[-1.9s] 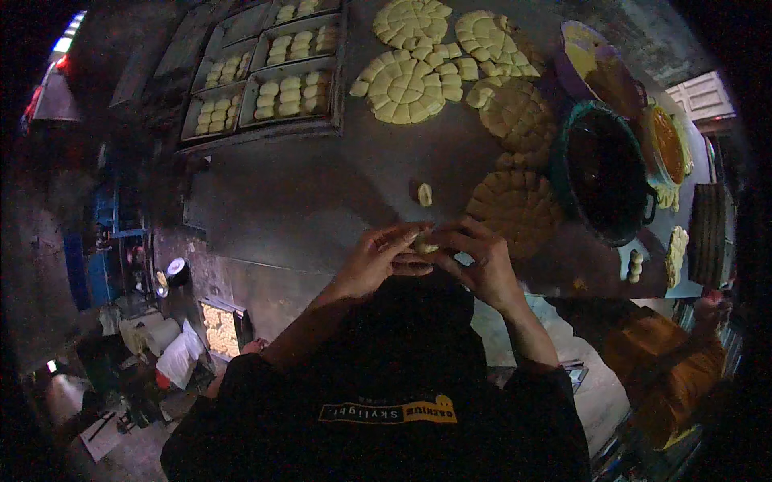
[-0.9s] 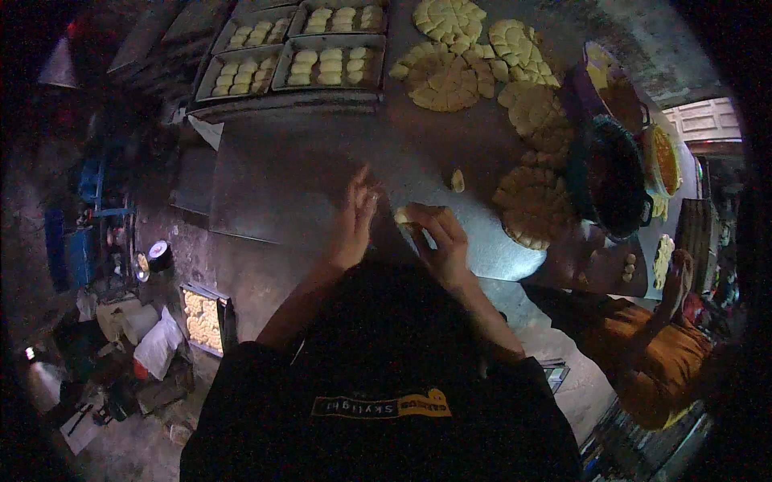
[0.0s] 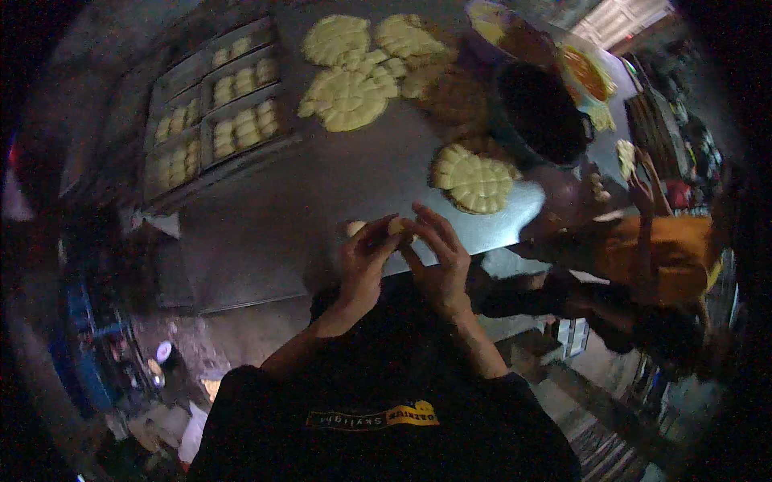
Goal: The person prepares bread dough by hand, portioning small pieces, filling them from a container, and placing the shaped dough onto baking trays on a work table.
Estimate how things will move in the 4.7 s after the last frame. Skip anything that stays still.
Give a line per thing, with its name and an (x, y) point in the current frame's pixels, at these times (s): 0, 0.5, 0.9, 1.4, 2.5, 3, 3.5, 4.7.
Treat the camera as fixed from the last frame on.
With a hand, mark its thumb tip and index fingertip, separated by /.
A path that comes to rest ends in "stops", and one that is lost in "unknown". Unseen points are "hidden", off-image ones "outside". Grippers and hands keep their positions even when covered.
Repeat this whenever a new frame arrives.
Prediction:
small dough piece: (397, 227) (469, 272) (510, 153) (524, 139) (349, 219) (373, 240) (397, 221) (352, 222)
left hand: (401, 239)/(399, 220) (479, 305)/(495, 260) (510, 244)/(459, 167) (430, 237)/(356, 190) (343, 230)/(341, 214) (365, 230)/(370, 219) (389, 210)/(390, 209) (333, 241)/(319, 225)
right hand: (405, 242)/(412, 217) (467, 273)/(459, 267) (520, 148)/(509, 144) (531, 147)/(519, 134) (361, 216)/(353, 199) (391, 250)/(381, 236) (420, 219)/(411, 199) (361, 223)/(351, 214)

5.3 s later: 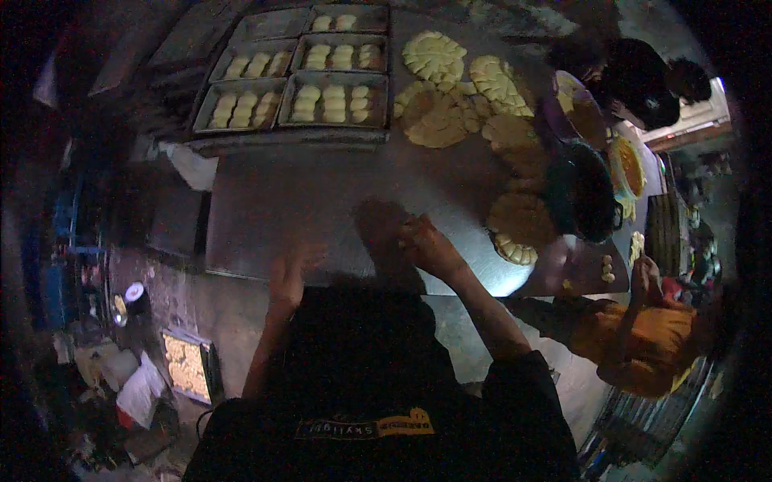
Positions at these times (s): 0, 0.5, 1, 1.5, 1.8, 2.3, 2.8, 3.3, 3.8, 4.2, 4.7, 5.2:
left hand: (295, 243)/(308, 230) (169, 397)/(149, 351) unknown
right hand: (404, 247)/(396, 233) (424, 260)/(426, 224) unknown

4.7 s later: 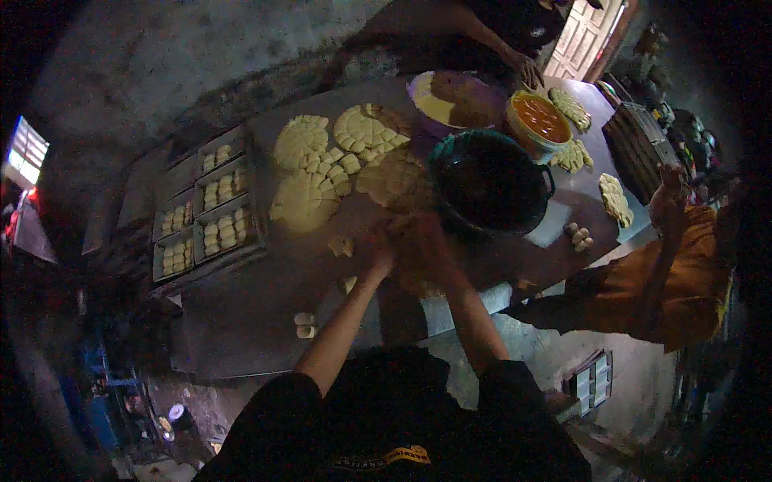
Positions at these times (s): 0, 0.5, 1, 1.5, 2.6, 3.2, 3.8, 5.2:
small dough piece: (338, 247) (345, 250) (352, 253) (388, 339) (287, 336) (477, 172) (519, 113) (261, 338)
left hand: (396, 238)/(390, 224) (362, 229)/(356, 215) (343, 254)/(338, 238) (368, 321)/(381, 314) (320, 369)/(319, 346) (402, 304)/(351, 259) (321, 334)/(299, 319) (279, 342)/(274, 330)
right hand: (416, 232)/(414, 216) (378, 249)/(378, 238) (358, 264)/(365, 247) (394, 336)/(407, 323) (316, 359)/(312, 350) (491, 174)/(485, 171) (525, 122)/(520, 111) (291, 341)/(268, 321)

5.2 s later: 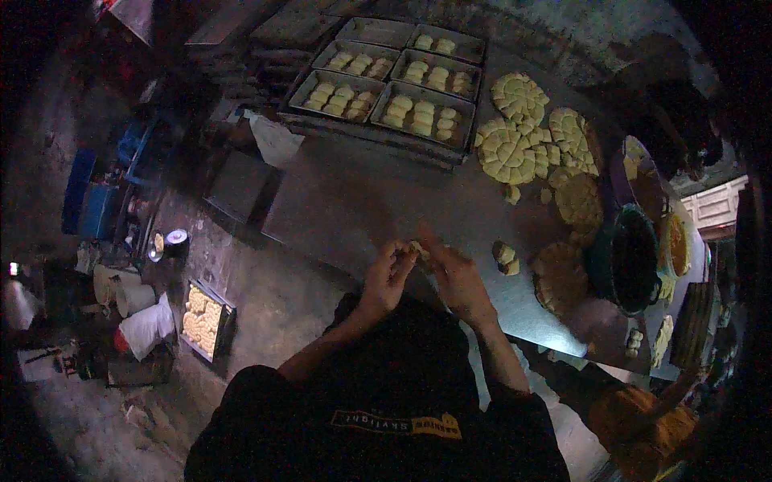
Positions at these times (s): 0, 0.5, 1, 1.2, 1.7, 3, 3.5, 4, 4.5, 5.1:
small dough piece: (447, 266) (447, 266) (447, 266) (447, 266) (447, 266) (428, 236) (486, 58) (463, 58) (463, 58) hidden
small dough piece: (451, 255) (451, 255) (451, 255) (451, 255) (451, 255) (430, 228) (489, 53) (465, 53) (465, 53) hidden
small dough piece: (416, 249) (459, 279) (491, 287) (499, 294) hidden (435, 223) (491, 49) (466, 48) (466, 48) hidden
small dough piece: (511, 193) (511, 193) (511, 193) (511, 193) (511, 193) (511, 193) (511, 193) (511, 193) (510, 217) (575, 314)
left hand: (415, 260)/(413, 244) (458, 280)/(465, 268) (483, 277)/(487, 279) (499, 291)/(500, 278) (443, 283)/(447, 279) (332, 212)/(334, 198) (264, 246)/(270, 239) (279, 240)/(285, 234) (404, 208)/(407, 197) (558, 329)/(564, 312)
right hand: (432, 269)/(427, 235) (470, 288)/(472, 277) (500, 297)/(501, 278) (504, 304)/(504, 290) (462, 315)/(453, 298) (432, 243)/(429, 215) (476, 67)/(473, 48) (502, 69)/(507, 64) (498, 221)/(499, 202) (541, 319)/(553, 304)

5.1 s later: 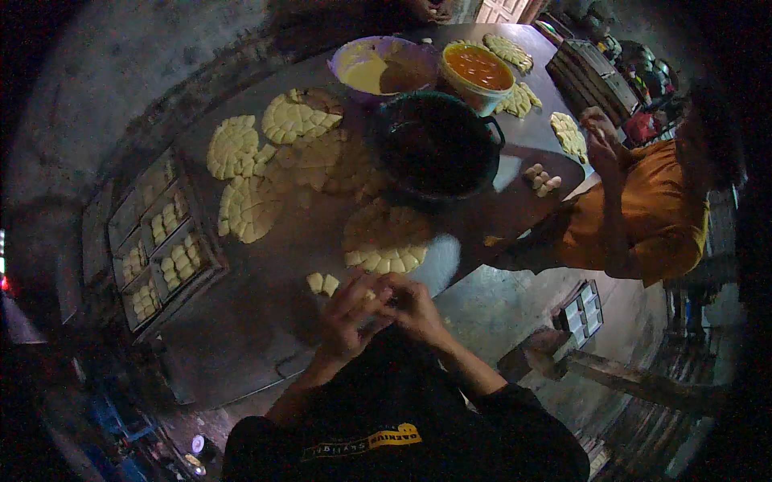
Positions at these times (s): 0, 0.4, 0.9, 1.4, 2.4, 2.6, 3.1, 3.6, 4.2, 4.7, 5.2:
small dough piece: (373, 296) (382, 340) (423, 172) (419, 175) (249, 339) (261, 347) (301, 332) (326, 324) (301, 345) (280, 344) (281, 343)
left hand: (386, 311)/(380, 290) (406, 344)/(406, 289) (320, 305)/(295, 288) (305, 314)/(288, 298) (262, 349)/(259, 339) (271, 350)/(267, 336) (302, 337)/(298, 326) (316, 319)/(322, 306) (295, 338)/(297, 325) (252, 349)/(242, 331) (314, 338)/(304, 314)
right hand: (375, 309)/(373, 287) (394, 329)/(380, 331) (417, 171)/(416, 163) (414, 173)/(411, 161) (269, 340)/(249, 332) (277, 353)/(258, 343) (314, 330)/(305, 322) (341, 321)/(327, 315) (320, 353)/(297, 346) (293, 345)/(277, 333) (337, 289)/(328, 271)

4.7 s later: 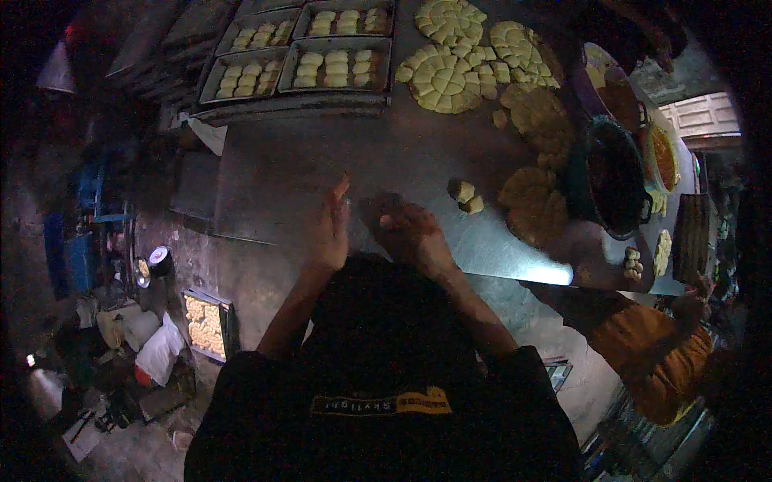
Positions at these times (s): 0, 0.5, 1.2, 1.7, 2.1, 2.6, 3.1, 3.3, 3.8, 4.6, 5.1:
small dough piece: (473, 205) (473, 204) (520, 220) (570, 254) (620, 202) (646, 138) (642, 133) (541, 138) (384, 183) (468, 227) (487, 244)
left hand: (357, 207)/(354, 181) (419, 239)/(430, 211) (497, 224)/(494, 209) (580, 288)/(584, 252) (596, 259)/(568, 167) (494, 233)/(444, 174) (460, 215)/(455, 186) (442, 205)/(445, 190) (382, 201)/(379, 185) (459, 227)/(457, 217) (480, 234)/(480, 218)
right hand: (401, 232)/(400, 210) (467, 212)/(474, 191) (522, 235)/(536, 219) (556, 259)/(552, 250) (635, 199)/(618, 197) (650, 130)/(649, 134) (641, 122)/(640, 118) (560, 129)/(545, 120) (397, 205)/(393, 171) (484, 229)/(482, 214) (493, 245)/(492, 235)

